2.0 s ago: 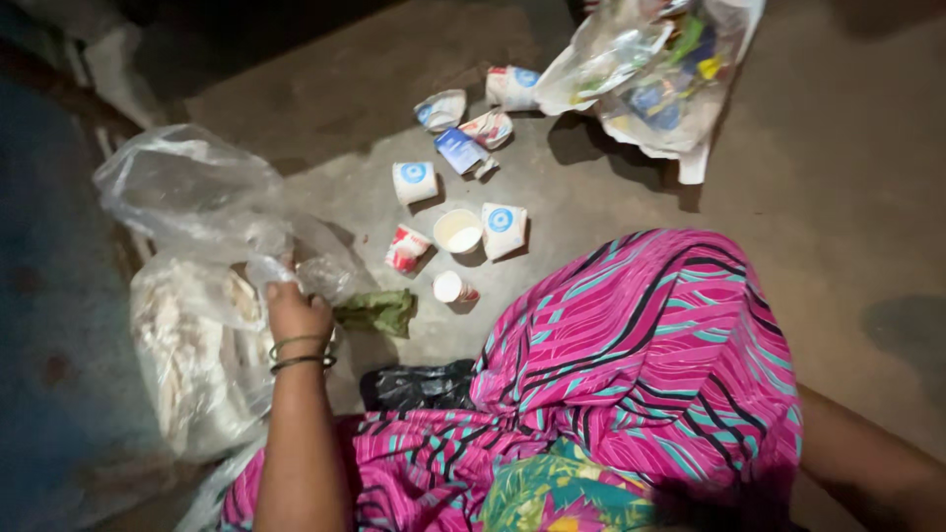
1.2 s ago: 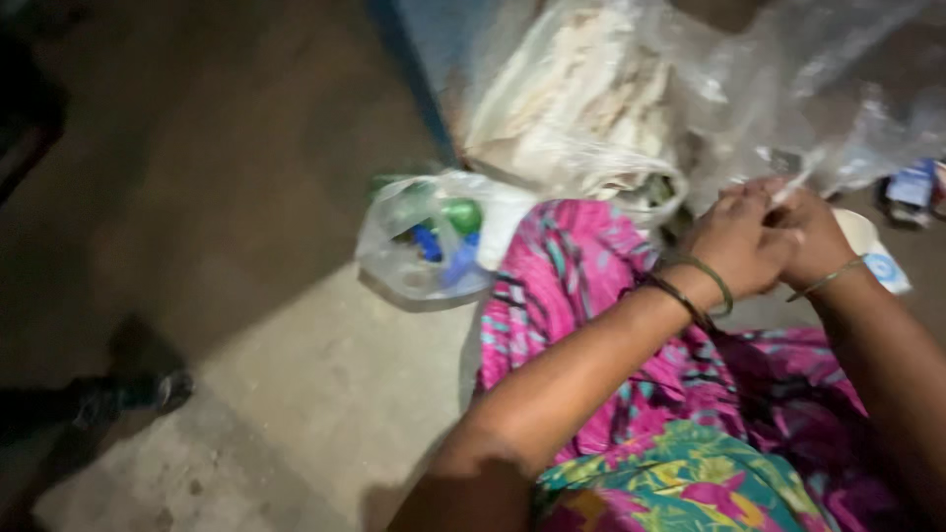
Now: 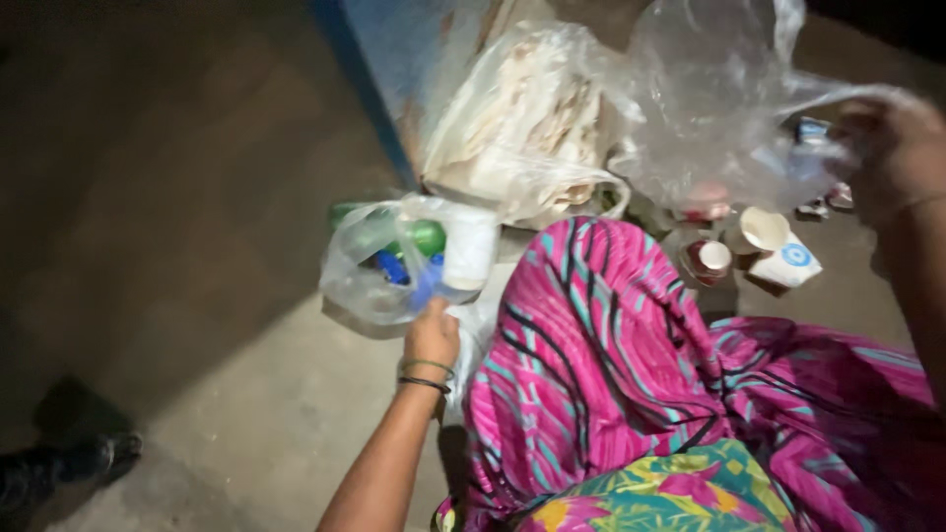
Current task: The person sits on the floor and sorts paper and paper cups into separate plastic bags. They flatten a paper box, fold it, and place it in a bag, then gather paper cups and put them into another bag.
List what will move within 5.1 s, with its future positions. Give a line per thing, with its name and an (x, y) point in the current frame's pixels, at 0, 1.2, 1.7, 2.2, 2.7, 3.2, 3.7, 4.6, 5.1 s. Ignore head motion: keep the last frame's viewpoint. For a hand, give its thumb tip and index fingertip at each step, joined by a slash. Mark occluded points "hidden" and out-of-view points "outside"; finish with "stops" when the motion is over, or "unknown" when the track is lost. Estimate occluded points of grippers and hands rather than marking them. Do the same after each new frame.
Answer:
large clear plastic bag: (717, 103) hidden outside stops
small translucent white plastic bag: (470, 337) (740, 91) (780, 169) (781, 180) (793, 166) (765, 125) (768, 128) (724, 100) (723, 152)
small red and white paper cup: (708, 260) (708, 260) (708, 260) (708, 260) (708, 260) (708, 260) (782, 222) (736, 152) (721, 160)
left hand: (449, 315)/(444, 304) (704, 67)/(699, 78) (705, 132)/(726, 145) (770, 153)/(715, 143) (736, 272)/(712, 252) (713, 155)/(728, 114) (735, 149)/(763, 93) (746, 143)/(785, 63) (721, 130)/(711, 100)

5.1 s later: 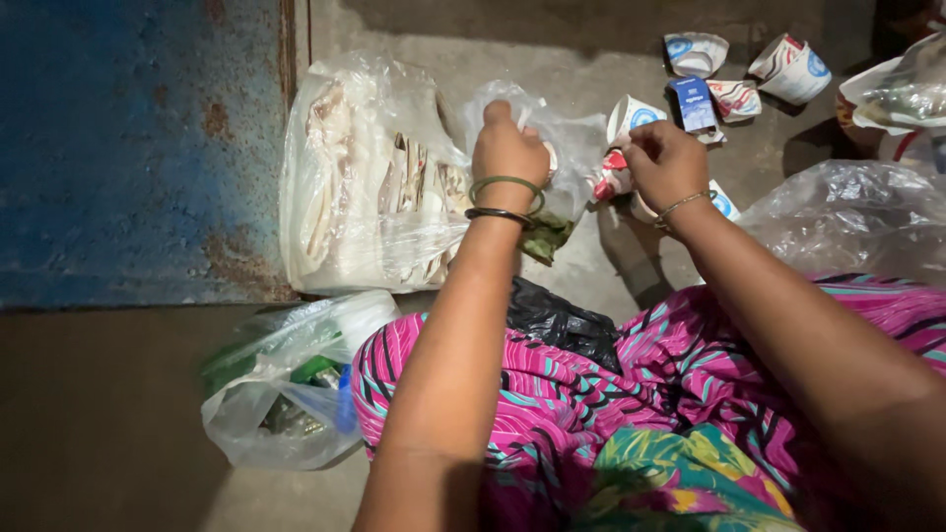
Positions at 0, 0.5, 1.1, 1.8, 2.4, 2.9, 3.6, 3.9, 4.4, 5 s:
small translucent white plastic bag: (547, 145) (550, 120) (552, 104) (563, 102) (573, 91) (564, 98) (563, 96) (558, 101) (565, 105) (557, 103)
small red and white paper cup: (547, 158) (550, 142) (542, 112) (544, 118) (545, 128) (547, 116) (540, 134) (539, 123) stops
crushed red and white paper cup: (609, 176) (609, 176) (609, 176) (622, 156) (576, 109) hidden hidden hidden hidden hidden
white paper cup: (647, 207) (647, 207) (647, 207) (647, 207) (647, 207) (647, 207) (585, 110) hidden hidden hidden
white paper cup with blue logo: (718, 201) (718, 201) (718, 201) (718, 201) (718, 201) (718, 201) (718, 201) (718, 201) (688, 219) (612, 145)
left hand: (529, 132)/(506, 101) (502, 137)/(500, 102) (506, 142)/(508, 89) (523, 144)/(521, 89) (537, 148)/(531, 94) (534, 146)/(524, 88) (539, 147)/(520, 90) (531, 139)/(513, 84) stops
right hand: (623, 144)/(628, 136) (593, 132)/(603, 85) (606, 152)/(608, 120) (614, 181)/(611, 166) (596, 109)/(598, 100) (666, 173)/(679, 146) (576, 138)/(606, 113) (617, 155)/(629, 137) (675, 233)/(708, 186) (637, 123)/(645, 122)

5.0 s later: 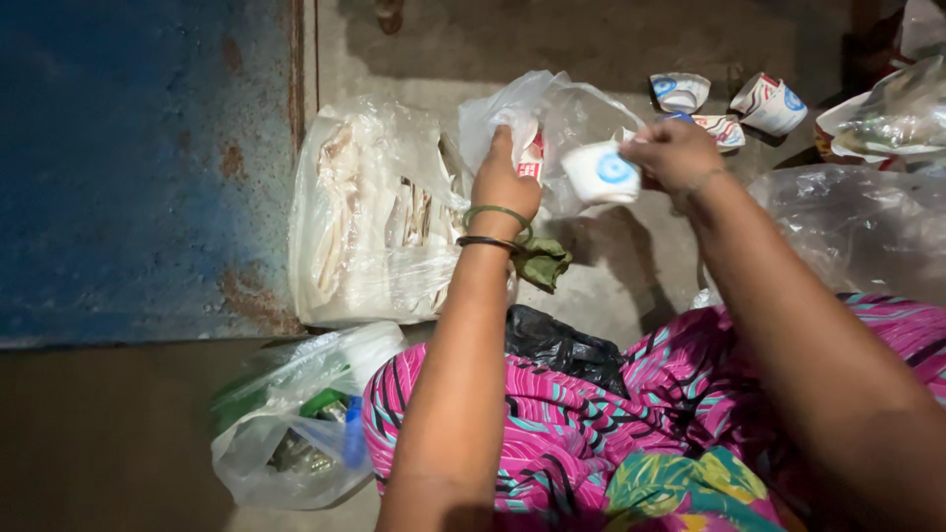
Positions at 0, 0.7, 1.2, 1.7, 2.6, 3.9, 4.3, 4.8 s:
small translucent white plastic bag: (547, 133) (540, 135) (544, 136) (538, 138) (522, 143) (510, 129) (507, 116) (515, 134)
white paper cup with blue logo: (631, 143) (627, 145) (587, 132) (606, 152) (533, 141) (523, 124) (508, 118) (508, 132)
small blue carton: (678, 120) (678, 120) (678, 120) (678, 120) (678, 120) (565, 150) (494, 146) (497, 150)
left hand: (526, 169)/(501, 121) (510, 169)/(490, 119) (514, 169)/(488, 121) (513, 167)/(488, 118) (517, 166)/(487, 117) (507, 160)/(477, 115) (512, 163)/(467, 121) (506, 160)/(470, 121)
right hand: (624, 150)/(631, 149) (632, 178)/(624, 136) (647, 188)/(663, 169) (607, 183)/(614, 170) (586, 159)/(581, 144) (589, 136)/(588, 127) (530, 162)/(517, 139) (576, 144)/(569, 131)

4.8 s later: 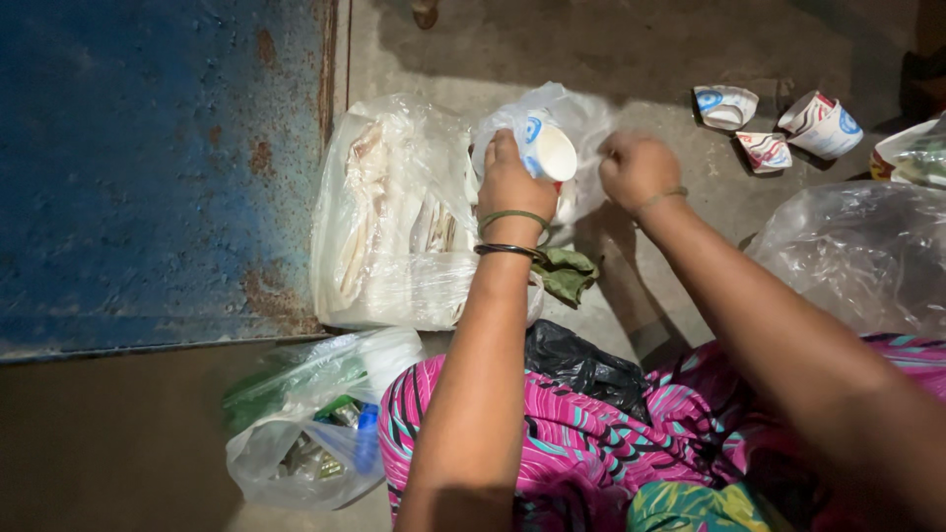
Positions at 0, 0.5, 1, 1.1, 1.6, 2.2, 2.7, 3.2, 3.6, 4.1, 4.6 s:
small translucent white plastic bag: (550, 148) (591, 151) (588, 149) (585, 150) (584, 148) (581, 146) (590, 147) (573, 155) (567, 154) (561, 151) (555, 149)
flattened red-striped paper cup: (764, 151) (764, 151) (781, 152) (787, 162) (780, 149) (754, 106) (565, 141) (557, 150) (552, 149) (556, 146) hidden
flattened blue and white paper cup: (726, 106) (726, 106) (726, 106) (726, 106) (726, 106) (726, 106) (726, 106) (726, 106) (715, 108) (705, 105) (549, 152)
right hand: (612, 163)/(606, 149) (695, 174)/(704, 161) (755, 181)/(767, 175) (751, 192)/(763, 185) (733, 176)/(777, 173) (742, 141)/(752, 141) (582, 172)/(584, 144) (714, 104)/(725, 82) (689, 144)/(714, 115) (702, 115)/(714, 118) (570, 174)/(564, 153)

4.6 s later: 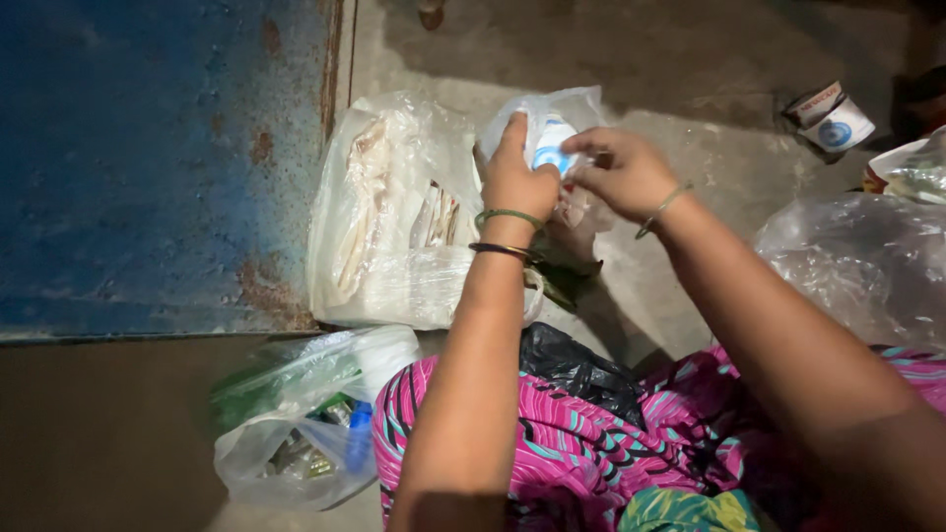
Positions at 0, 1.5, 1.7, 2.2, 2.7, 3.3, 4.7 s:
small translucent white plastic bag: (559, 148) (612, 159) (611, 157) (608, 153) (588, 153) (598, 167) (612, 179)
flattened blue and white paper cup: (553, 149) (634, 143) (631, 141) (624, 141) hidden hidden hidden
nested red and blue paper cups: (829, 118) (811, 111) (797, 116) (755, 99) (583, 169) (602, 163) (606, 185)
left hand: (550, 164)/(518, 115) (546, 172)/(519, 117) (544, 172)/(520, 117) (545, 165)/(520, 111) (557, 167)/(525, 111) (542, 135)/(536, 140) (544, 125)/(538, 127)
right hand: (572, 173)/(567, 153) (803, 133)/(844, 89) (798, 146)/(823, 95) (737, 128)/(782, 96) (611, 190)/(630, 109) (701, 170)/(691, 143) (696, 178)/(701, 161)

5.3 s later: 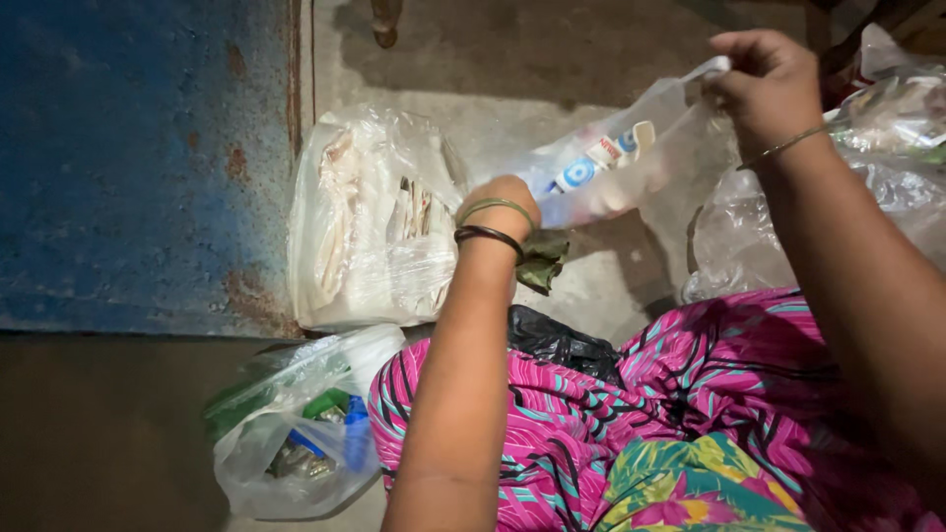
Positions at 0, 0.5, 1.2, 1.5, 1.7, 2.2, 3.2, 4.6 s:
small translucent white plastic bag: (599, 163) (544, 191) (535, 174) (539, 178) (538, 208) (585, 233) (557, 209) (553, 193)
left hand: (526, 203)/(518, 198) (574, 175)/(578, 157) (580, 181)/(565, 150) (589, 183)/(574, 149) (581, 188)/(577, 165) (589, 171)/(583, 156) (557, 155)/(563, 164) (502, 161)/(504, 155)
right hand: (709, 79)/(715, 51) (596, 163)/(596, 156) (575, 162)/(568, 153) (572, 155)/(572, 149) (579, 141)/(578, 142) (590, 148)/(587, 144) (579, 173)/(576, 159) (625, 138)/(628, 144)

